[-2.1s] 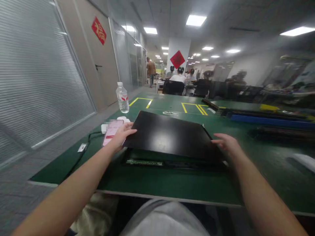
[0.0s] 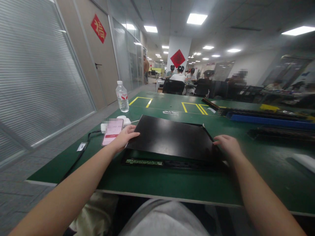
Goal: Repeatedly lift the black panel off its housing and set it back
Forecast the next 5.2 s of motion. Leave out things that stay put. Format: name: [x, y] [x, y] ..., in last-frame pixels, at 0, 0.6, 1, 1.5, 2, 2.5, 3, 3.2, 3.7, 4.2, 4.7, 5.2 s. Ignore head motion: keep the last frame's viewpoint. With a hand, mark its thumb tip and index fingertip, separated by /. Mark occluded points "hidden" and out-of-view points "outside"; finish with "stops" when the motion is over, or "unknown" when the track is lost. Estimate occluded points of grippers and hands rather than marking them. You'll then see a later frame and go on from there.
left hand: [142, 134]/[138, 129] [143, 135]/[138, 130] [143, 135]/[139, 130] [143, 136]/[140, 130] [142, 135]/[142, 127] [142, 136]/[143, 127] [143, 135]/[142, 127] [143, 135]/[142, 127] [143, 133]/[144, 124] [145, 137]/[144, 131] [144, 139]/[142, 133] [144, 139]/[142, 135]
right hand: [216, 138]/[214, 139] [215, 139]/[214, 140] [215, 139]/[213, 141] [215, 139]/[213, 140] [215, 139]/[212, 139] [214, 144]/[211, 142] [217, 149]/[210, 142] stops

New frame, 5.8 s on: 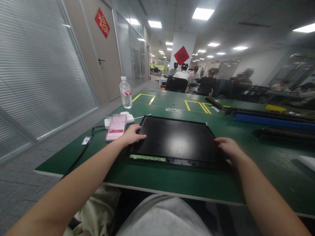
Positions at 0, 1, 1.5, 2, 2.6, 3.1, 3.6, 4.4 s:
left hand: [146, 136]/[144, 131] [147, 140]/[145, 128] [143, 154]/[152, 137] [144, 153]/[154, 139] [141, 134]/[143, 131] [139, 135]/[144, 134] [138, 136]/[143, 133] [136, 134]/[142, 132]

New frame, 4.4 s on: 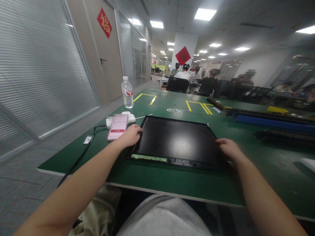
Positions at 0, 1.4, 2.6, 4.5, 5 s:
flat black display panel: [177, 139] [176, 137] [176, 135] hidden [231, 129]
left hand: [137, 134]/[143, 132] [144, 128]/[143, 123] [146, 130]/[147, 121] [145, 129]/[146, 122] [140, 137]/[150, 132]

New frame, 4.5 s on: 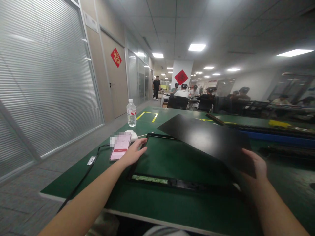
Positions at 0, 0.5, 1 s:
left hand: [147, 147]/[148, 140] [142, 156]/[152, 151] [141, 159]/[153, 153]

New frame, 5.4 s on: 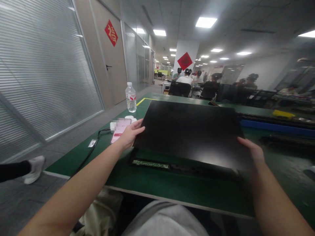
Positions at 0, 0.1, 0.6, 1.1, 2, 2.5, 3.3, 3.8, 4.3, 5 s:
flat black display panel: [190, 132] [188, 129] [189, 125] [184, 137] stops
left hand: [147, 129]/[148, 120] [145, 127]/[145, 117] [147, 129]/[143, 119] [149, 135]/[146, 127] [151, 139]/[146, 128] stops

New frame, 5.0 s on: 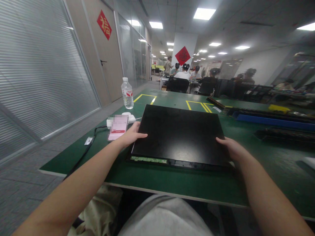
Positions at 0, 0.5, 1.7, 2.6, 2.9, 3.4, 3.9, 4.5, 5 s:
flat black display panel: [181, 134] [180, 134] [180, 134] [180, 134] [180, 134] [180, 134] [180, 134] [176, 130] [173, 132]
left hand: [149, 135]/[145, 125] [149, 136]/[144, 125] [148, 136]/[144, 125] [148, 136]/[145, 125] [148, 136]/[144, 125] [149, 135]/[145, 124] [148, 135]/[144, 124] [144, 129]/[142, 121] [141, 129]/[142, 123]
right hand: [214, 140]/[212, 137] [214, 140]/[212, 137] [214, 140]/[212, 136] [213, 140]/[212, 137] [214, 140]/[211, 136] [213, 140]/[212, 136] [214, 139]/[213, 136] [219, 136]/[215, 131] [221, 134]/[219, 130]

